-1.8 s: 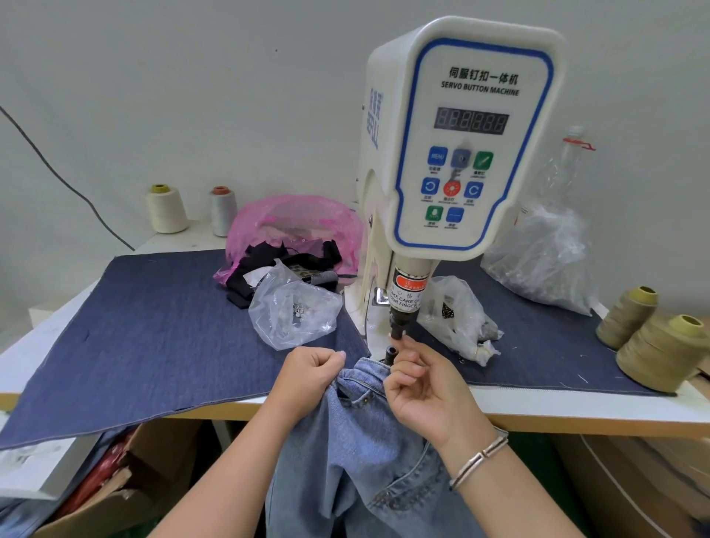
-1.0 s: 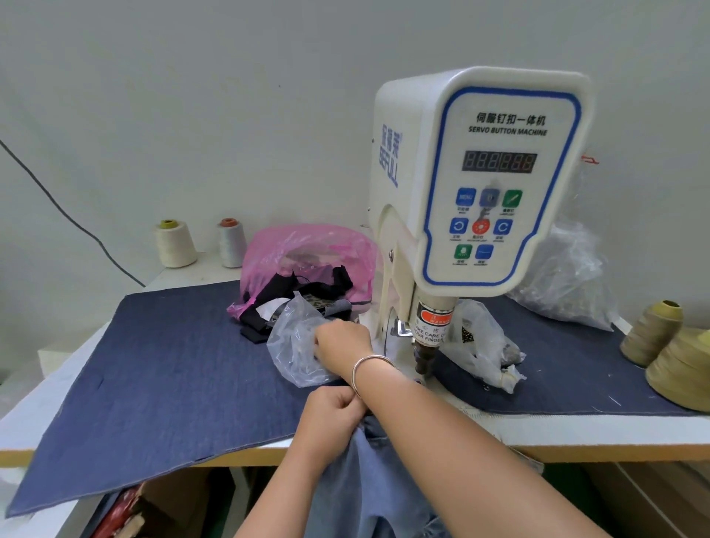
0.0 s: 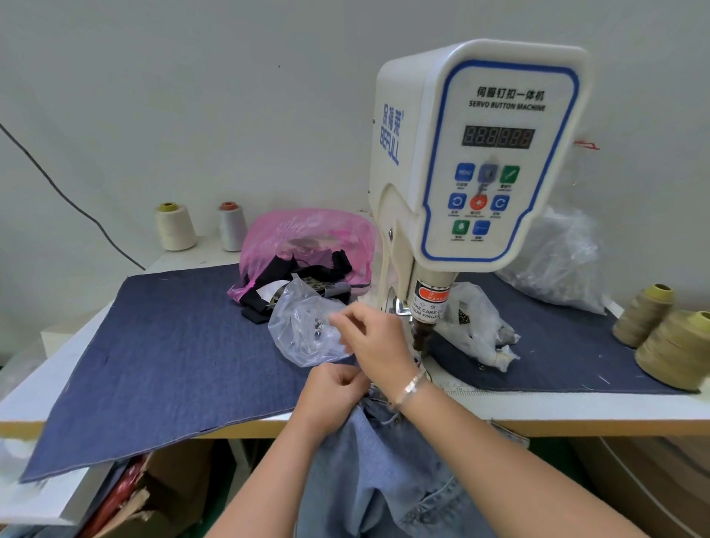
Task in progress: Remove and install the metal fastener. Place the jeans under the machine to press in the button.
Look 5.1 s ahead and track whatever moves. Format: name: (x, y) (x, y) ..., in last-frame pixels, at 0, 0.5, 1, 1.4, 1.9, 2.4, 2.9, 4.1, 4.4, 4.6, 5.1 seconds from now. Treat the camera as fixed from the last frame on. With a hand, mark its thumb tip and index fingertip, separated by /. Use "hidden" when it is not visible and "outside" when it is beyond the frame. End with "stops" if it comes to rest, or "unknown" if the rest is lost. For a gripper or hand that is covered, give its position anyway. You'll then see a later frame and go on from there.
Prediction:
light blue jeans: (377, 471) (400, 465) (403, 466) (402, 466) (397, 467) (413, 456) (416, 447) (420, 434) (421, 437) (422, 439) (421, 449)
left hand: (366, 373)/(343, 400) (365, 369)/(339, 391) (366, 369)/(340, 393) (365, 369)/(340, 393) (366, 368)/(340, 395) (388, 346)/(390, 376) (401, 426)/(407, 415) (396, 365)/(391, 336) stops
right hand: (329, 313)/(336, 333) (412, 347)/(440, 369) (405, 348)/(436, 359) (408, 350)/(429, 360) (421, 356)/(415, 357) (430, 371)/(414, 368) (435, 350)/(418, 354) (448, 319)/(442, 313) (440, 339)/(445, 311) stops

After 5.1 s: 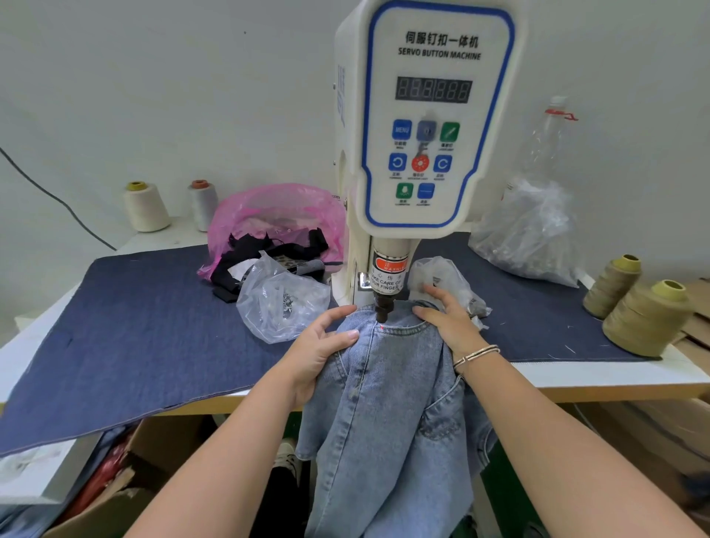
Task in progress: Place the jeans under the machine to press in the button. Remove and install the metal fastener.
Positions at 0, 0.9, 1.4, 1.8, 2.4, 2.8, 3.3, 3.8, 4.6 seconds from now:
light blue jeans: (388, 419) (389, 420) (390, 418) (383, 423) (368, 414) (371, 417) (376, 424) (375, 425) (369, 428)
left hand: (360, 337)/(361, 312) (356, 334)/(347, 329) (359, 337)/(347, 330) (350, 320)/(365, 331) (329, 322)/(332, 345) (330, 320)/(336, 342) (326, 319)/(331, 342) (327, 320)/(334, 342) (332, 321)/(341, 343)
right hand: (412, 309)/(418, 287) (409, 311)/(416, 289) (410, 311)/(415, 288) (402, 338)/(385, 334) (429, 302)/(453, 297) (436, 291)/(434, 292) (418, 306)/(414, 312) (388, 323)/(381, 324) (385, 319)/(380, 323)

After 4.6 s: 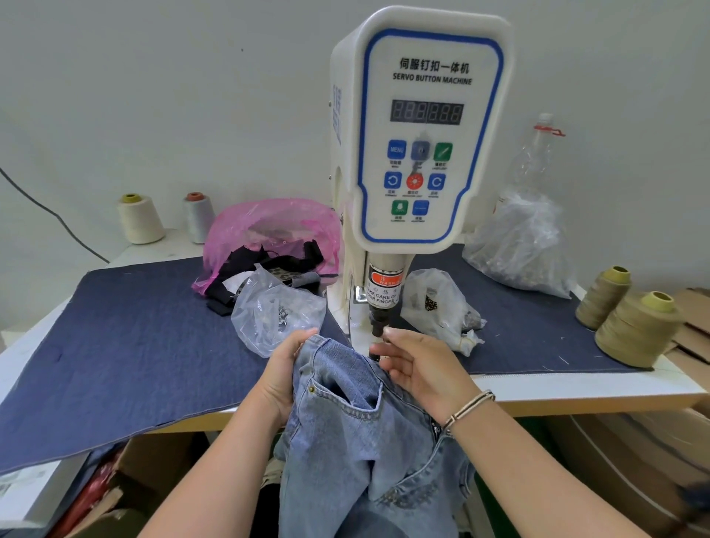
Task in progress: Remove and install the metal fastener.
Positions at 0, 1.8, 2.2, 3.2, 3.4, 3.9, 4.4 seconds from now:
light blue jeans: (366, 444) (378, 442) (376, 457) (360, 465) (360, 465) (347, 473) (332, 474)
small metal rivet cap: hidden hidden (392, 325) (378, 338) (378, 334) hidden hidden
left hand: (328, 335)/(337, 357) (360, 347)/(351, 362) (325, 396)/(327, 381) (322, 393)/(326, 378) (323, 393)/(327, 378) (327, 387)/(322, 390) (312, 390)/(304, 396)
right hand: (381, 332)/(376, 337) (429, 305)/(430, 307) (393, 324)/(390, 328) (373, 339)/(368, 344) (373, 336)/(368, 339) (298, 316)/(281, 318) (278, 320)/(278, 324)

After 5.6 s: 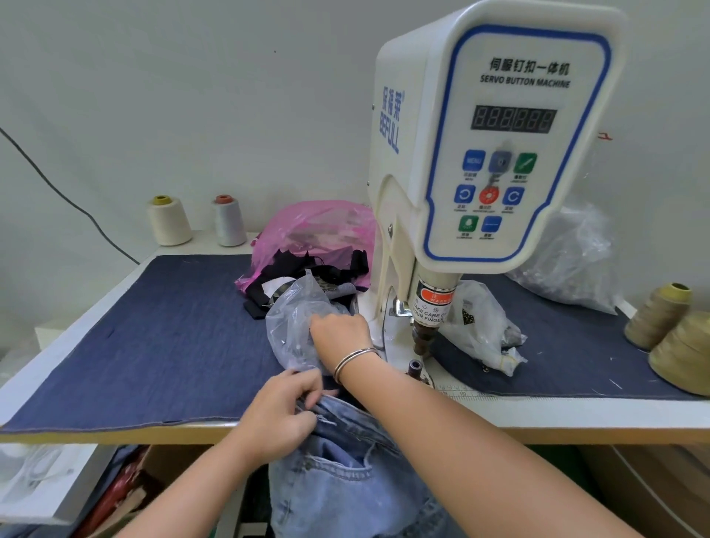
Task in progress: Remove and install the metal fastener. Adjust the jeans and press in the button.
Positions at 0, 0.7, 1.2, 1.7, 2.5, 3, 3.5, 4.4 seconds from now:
light blue jeans: (349, 477) (382, 493) (397, 497) (395, 494) (398, 485) (398, 487) (413, 487) (399, 468)
small metal rivet tack: hidden hidden (429, 348) (414, 360) hidden hidden (418, 367) hidden
left hand: (303, 416)/(306, 406) (333, 423)/(334, 416) (354, 419)/(361, 412) (342, 421)/(346, 413) (362, 394)/(362, 368) (346, 351)/(360, 329) (391, 399)/(388, 410) (401, 385)/(390, 381)
right hand: (325, 328)/(317, 317) (369, 371)/(369, 369) (430, 359)/(430, 354) (411, 361)/(415, 362) (418, 466)/(413, 435) (415, 431)/(437, 444) (425, 379)/(449, 401) (427, 361)/(424, 370)

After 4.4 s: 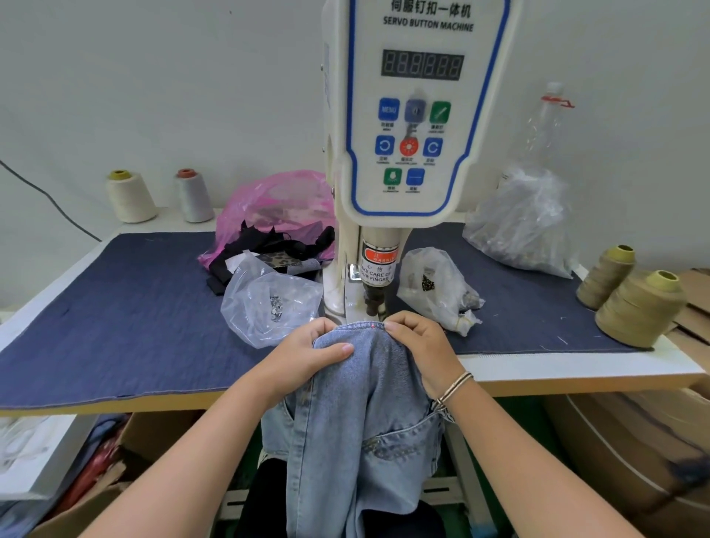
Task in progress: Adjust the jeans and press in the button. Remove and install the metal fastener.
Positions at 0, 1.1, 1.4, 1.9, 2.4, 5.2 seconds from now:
light blue jeans: (353, 422) (352, 431) (345, 440) (346, 431) (345, 443) (326, 455)
small metal rivet cap: hidden (369, 341) (353, 375) (352, 377) (354, 385) hidden
left hand: (354, 345)/(345, 343) (348, 328)/(338, 347) (340, 349)/(321, 361) (336, 352)/(320, 365) (335, 359)/(318, 369) (319, 349)/(332, 344)
right hand: (383, 324)/(379, 332) (383, 333)/(388, 347) (437, 297)/(423, 305) (423, 292)/(427, 289) (427, 279)/(427, 286) (270, 284)/(269, 284)

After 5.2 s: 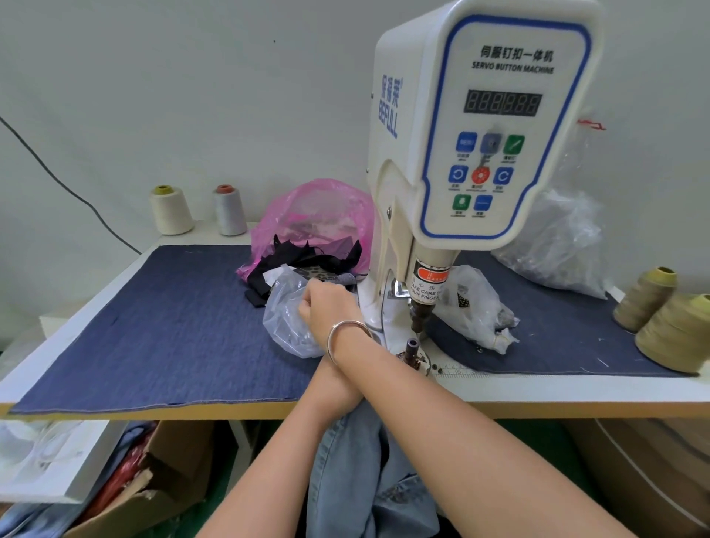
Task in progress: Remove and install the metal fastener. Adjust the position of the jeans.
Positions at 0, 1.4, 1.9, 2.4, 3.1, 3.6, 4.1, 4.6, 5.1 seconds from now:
light blue jeans: (366, 471) (387, 464) (381, 463) (426, 448) (404, 443) (413, 423) (398, 432) (392, 419) (396, 425)
left hand: (357, 363)/(372, 359) (375, 368)/(366, 381) (380, 357)/(371, 373) (374, 313)/(396, 319) (384, 349)/(357, 338) (383, 297)/(402, 332) (386, 344)/(383, 369) (398, 324)/(394, 331) (387, 326)/(390, 342)
right hand: (312, 297)/(309, 297) (412, 336)/(425, 326) (405, 388)/(399, 366) (464, 379)/(442, 362) (450, 357)/(419, 391) (457, 297)/(425, 296) (419, 341)/(416, 354) (426, 336)/(420, 325) (427, 340)/(423, 325)

